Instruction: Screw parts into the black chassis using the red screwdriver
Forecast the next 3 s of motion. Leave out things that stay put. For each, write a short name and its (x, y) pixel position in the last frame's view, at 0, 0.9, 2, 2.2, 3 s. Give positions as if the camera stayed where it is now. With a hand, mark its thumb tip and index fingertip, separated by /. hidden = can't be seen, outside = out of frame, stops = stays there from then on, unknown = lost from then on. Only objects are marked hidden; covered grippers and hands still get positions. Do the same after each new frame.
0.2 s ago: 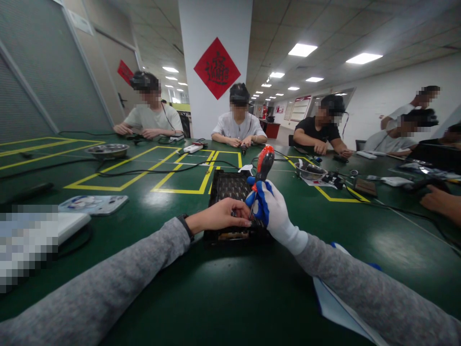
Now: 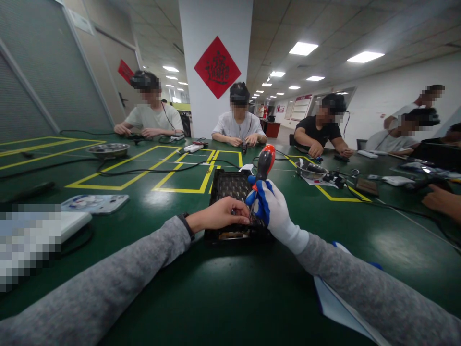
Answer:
red and black screwdriver: (262, 174) (262, 174) (263, 174) (263, 174) (264, 151)
left hand: (251, 224)/(248, 224) (251, 225)/(248, 224) (252, 224)/(250, 222) (252, 222)/(249, 222) (249, 177)/(238, 195)
right hand: (262, 182)/(253, 181) (262, 182)/(255, 180) (262, 182)/(256, 179) (262, 182)/(257, 180) (280, 157)/(265, 154)

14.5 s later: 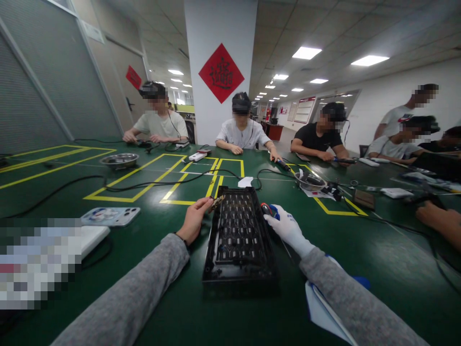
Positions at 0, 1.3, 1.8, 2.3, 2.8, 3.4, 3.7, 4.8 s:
black chassis: (238, 234) (240, 240) (240, 233) (238, 226) stops
small tan circuit board: (215, 202) (236, 238) (246, 231) (237, 229) (234, 235) (226, 260) stops
left hand: (213, 201)/(214, 200) (233, 221)/(235, 218) (217, 212)/(221, 199) (235, 235)/(237, 224) (228, 220)/(229, 202) (219, 211)/(221, 196) (219, 210)/(221, 198) (219, 209)/(221, 200)
right hand: (268, 215)/(271, 207) (245, 232)/(240, 219) (257, 220)/(253, 217) (248, 221)/(246, 224) (243, 233)/(241, 231) (237, 263)/(236, 256) (237, 259)/(235, 253) (236, 261)/(235, 258)

